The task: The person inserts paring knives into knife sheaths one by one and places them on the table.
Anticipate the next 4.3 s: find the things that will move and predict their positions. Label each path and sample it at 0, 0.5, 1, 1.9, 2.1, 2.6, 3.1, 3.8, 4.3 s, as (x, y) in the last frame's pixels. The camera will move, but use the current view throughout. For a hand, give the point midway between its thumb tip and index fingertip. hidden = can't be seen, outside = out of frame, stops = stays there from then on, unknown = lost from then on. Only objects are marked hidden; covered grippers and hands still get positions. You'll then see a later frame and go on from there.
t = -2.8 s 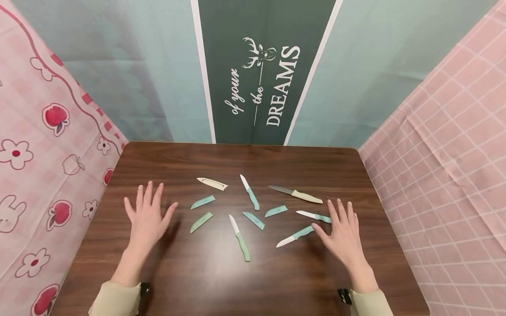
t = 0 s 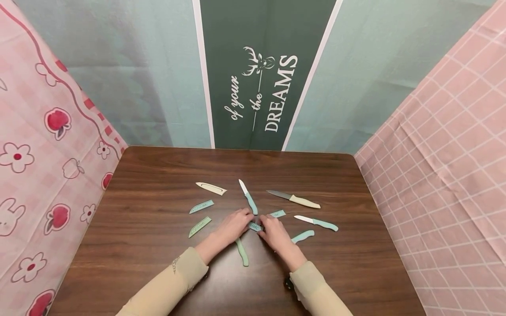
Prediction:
teal knife sheath: (255, 226) (254, 219) (256, 209) (249, 209) (246, 209) (242, 208) (240, 208) stops
left hand: (256, 226) (259, 222) (259, 210) (252, 209) (249, 209) (244, 208) (241, 208) stops
right hand: (264, 231) (267, 223) (270, 211) (280, 214) (292, 218) (311, 234) (306, 243) (303, 241) (302, 240)

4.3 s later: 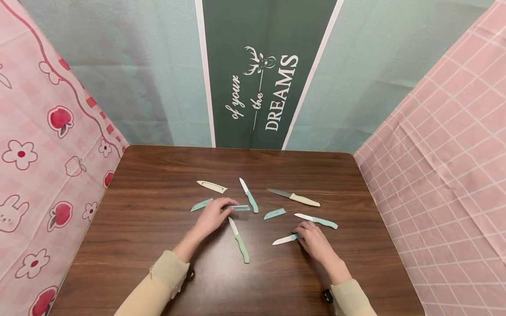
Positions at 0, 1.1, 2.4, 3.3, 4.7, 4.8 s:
teal knife sheath: (239, 207) (236, 207) (241, 200) (246, 198) (248, 202) (248, 202)
teal-handled paring knife: (293, 237) (289, 229) (289, 207) (284, 207) (281, 211) (281, 211)
left hand: (240, 208) (237, 207) (242, 199) (247, 196) (249, 200) (250, 200)
right hand: (302, 238) (297, 233) (298, 211) (294, 211) (291, 213) (291, 214)

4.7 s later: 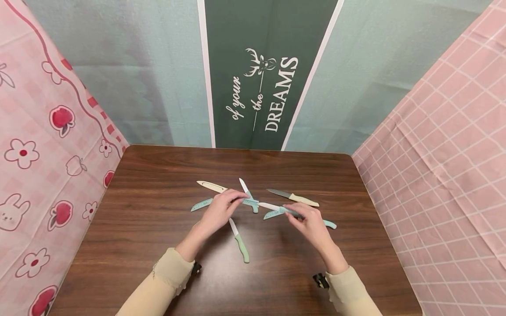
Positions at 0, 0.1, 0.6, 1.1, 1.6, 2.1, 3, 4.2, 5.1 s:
teal knife sheath: (248, 202) (248, 202) (250, 204) (251, 204) (252, 205) (254, 207) (255, 209) (257, 210) (262, 212)
left hand: (250, 200) (250, 200) (252, 202) (254, 203) (255, 204) (257, 205) (257, 207) (260, 208) (265, 210)

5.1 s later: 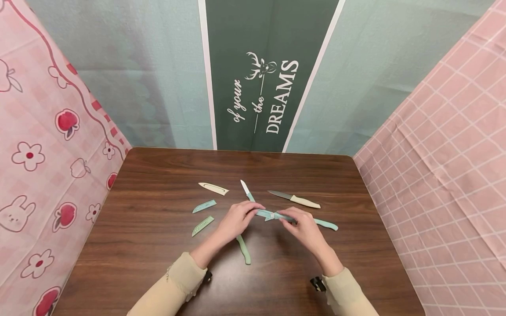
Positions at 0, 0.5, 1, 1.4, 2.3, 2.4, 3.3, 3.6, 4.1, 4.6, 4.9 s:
teal knife sheath: (263, 213) (262, 213) (264, 214) (263, 214) (266, 228) stops
teal-handled paring knife: (277, 216) (277, 216) (278, 216) (278, 216) (279, 230) (279, 231) stops
left hand: (266, 211) (266, 215) (264, 215) (265, 216) (268, 228) (268, 229) (265, 227) stops
right hand: (283, 219) (283, 219) (287, 220) (288, 220) (290, 235) (290, 236) stops

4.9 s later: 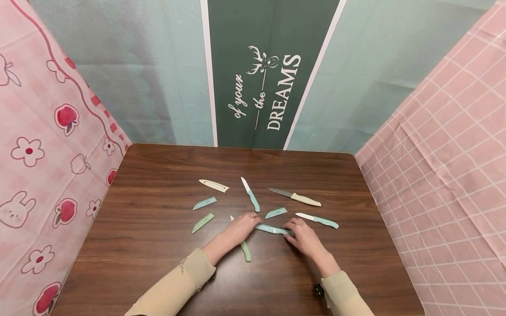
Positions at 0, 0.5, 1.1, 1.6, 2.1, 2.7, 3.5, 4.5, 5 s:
left hand: (264, 226) (266, 226) (273, 218) (275, 214) (276, 216) (275, 216) (278, 214) (276, 213) (269, 211)
right hand: (289, 235) (288, 226) (288, 215) (286, 212) (286, 213) (286, 216) (286, 214) (291, 211) (311, 212)

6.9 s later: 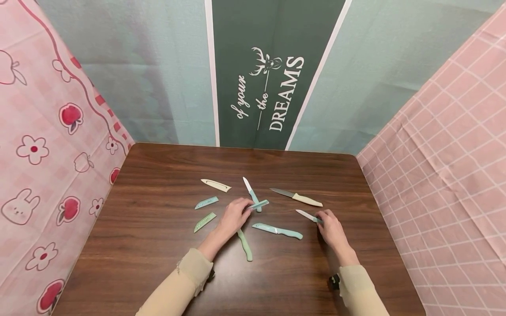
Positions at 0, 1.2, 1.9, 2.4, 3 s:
teal-handled paring knife: (315, 219) (305, 200) (300, 203) stops
left hand: (259, 209) (257, 199) (261, 195) stops
right hand: (323, 221) (313, 204) (308, 208) stops

